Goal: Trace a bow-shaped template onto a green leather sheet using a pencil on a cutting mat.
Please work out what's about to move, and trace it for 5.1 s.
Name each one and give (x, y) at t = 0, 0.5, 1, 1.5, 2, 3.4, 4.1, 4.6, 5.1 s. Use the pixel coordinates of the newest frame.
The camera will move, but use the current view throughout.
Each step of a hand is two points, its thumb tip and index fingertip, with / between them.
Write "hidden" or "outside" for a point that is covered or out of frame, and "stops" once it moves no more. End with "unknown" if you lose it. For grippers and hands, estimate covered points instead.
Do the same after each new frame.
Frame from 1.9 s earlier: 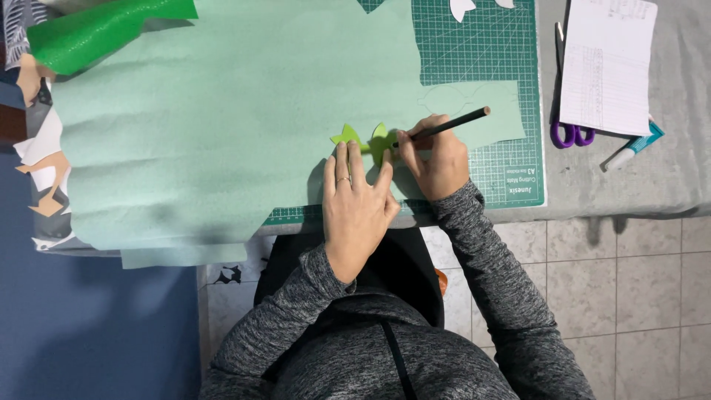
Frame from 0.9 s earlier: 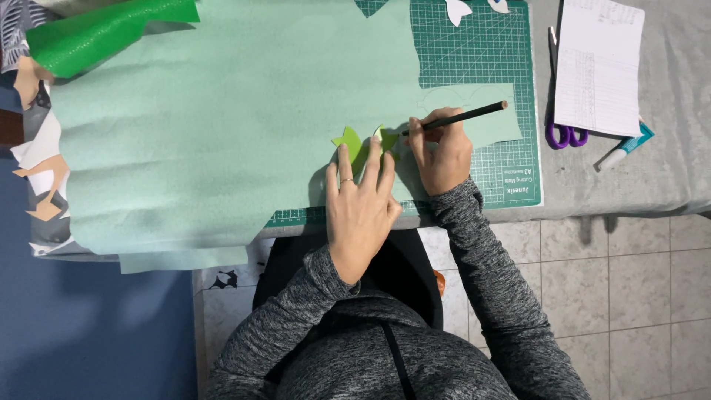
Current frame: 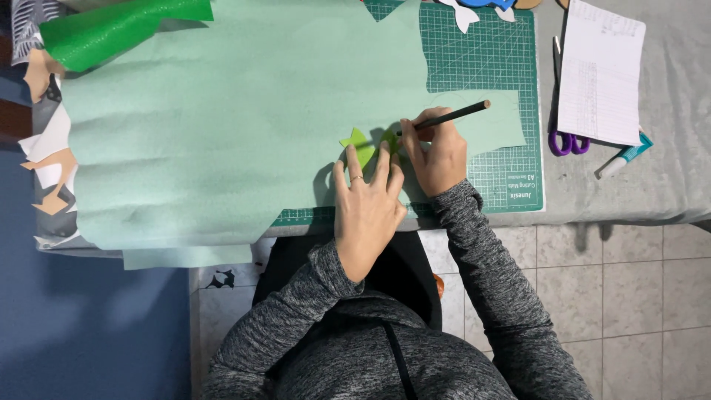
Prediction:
black pencil: (443, 119) (437, 119) (429, 125) (406, 114) (391, 98) (386, 107) (390, 115) (388, 116) (395, 117)
lime green bow-shaped template: (373, 149) (372, 150) (369, 150) (365, 146) (362, 139) stops
left hand: (392, 196)/(391, 164) (393, 197)/(392, 161) (395, 198)/(392, 164) (398, 200)/(393, 161) (400, 199)/(394, 156) (404, 204)/(398, 159) (405, 205)/(396, 162) stops
right hand: (406, 122)/(421, 122) (400, 118)/(413, 118) (389, 132)/(405, 130) (374, 126)/(385, 118) (359, 112)/(370, 105) (348, 127)/(357, 114) (351, 140)/(362, 128) (350, 144)/(360, 133) (361, 146)/(371, 134)

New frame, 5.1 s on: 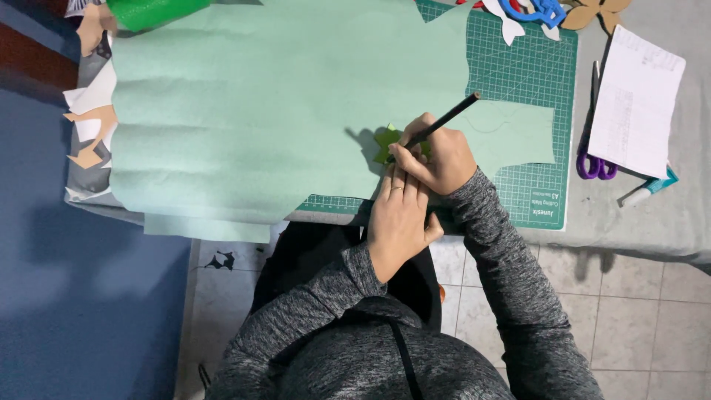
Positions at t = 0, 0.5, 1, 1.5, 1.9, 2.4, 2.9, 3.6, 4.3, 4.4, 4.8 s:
black pencil: (433, 128) (534, 113) (460, 148) (452, 153) (453, 147) (460, 138) (469, 143) (485, 161) (489, 146) (488, 144) (493, 137)
lime green bow-shaped template: (398, 144) (423, 147) (410, 146) (409, 146) (407, 146) (406, 147) (403, 148) (414, 153) (414, 147) stops
left hand: (433, 217)/(425, 172) (401, 148)/(409, 156) (394, 150)/(395, 148) (398, 155)/(404, 149) (397, 158)/(406, 150) (396, 159)/(404, 150) (391, 162)/(401, 152) (396, 147)/(412, 150) (401, 149)/(421, 159) stops
right hand: (396, 152)/(407, 141) (484, 112)/(497, 111) (414, 152)/(429, 147) (410, 156)/(426, 153) (412, 157)/(423, 156) (419, 152)/(435, 146) (426, 148)/(442, 145) (441, 163)/(457, 161) (449, 152)/(462, 152) (449, 150)/(462, 151) (452, 144)/(465, 144)

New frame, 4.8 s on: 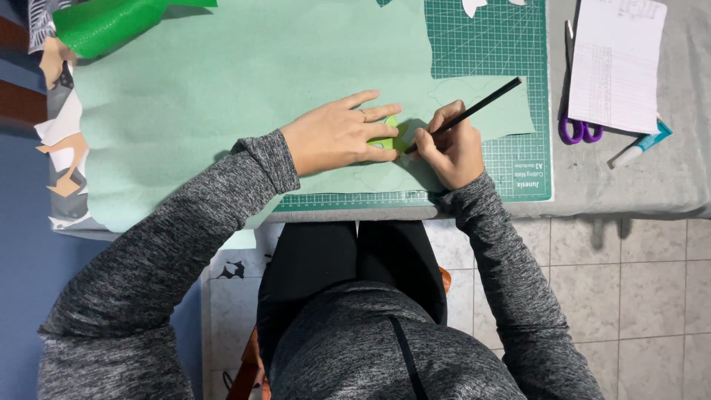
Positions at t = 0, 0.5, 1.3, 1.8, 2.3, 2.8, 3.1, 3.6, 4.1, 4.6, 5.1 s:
black pencil: (462, 117) (473, 116) (526, 148) (494, 136) (462, 123) (460, 122) (461, 120) (472, 117) (461, 154) (493, 86) (521, 26)
lime green bow-shaped template: (384, 137) (387, 136) (369, 139) (323, 146) (315, 135) (311, 133) (310, 133) (311, 132) (398, 182) hidden hidden
left hand: (370, 140)/(395, 150) (373, 141)/(393, 151) (363, 154)/(353, 123) (314, 153)/(305, 138) (307, 139)/(298, 126) (304, 137)/(296, 126) (303, 137)/(294, 125) (303, 136)/(295, 125) (392, 185)/(383, 165) outside/(455, 266) outside/(459, 382)
right hand: (422, 130)/(435, 127) (432, 126)/(447, 124) (490, 137)/(505, 138) (455, 127)/(476, 124) (411, 131)/(424, 131) (411, 131)/(425, 132) (415, 132)/(428, 134) (422, 130)/(433, 127) (427, 157)/(415, 140) (510, 1)/outside (503, 6)/outside

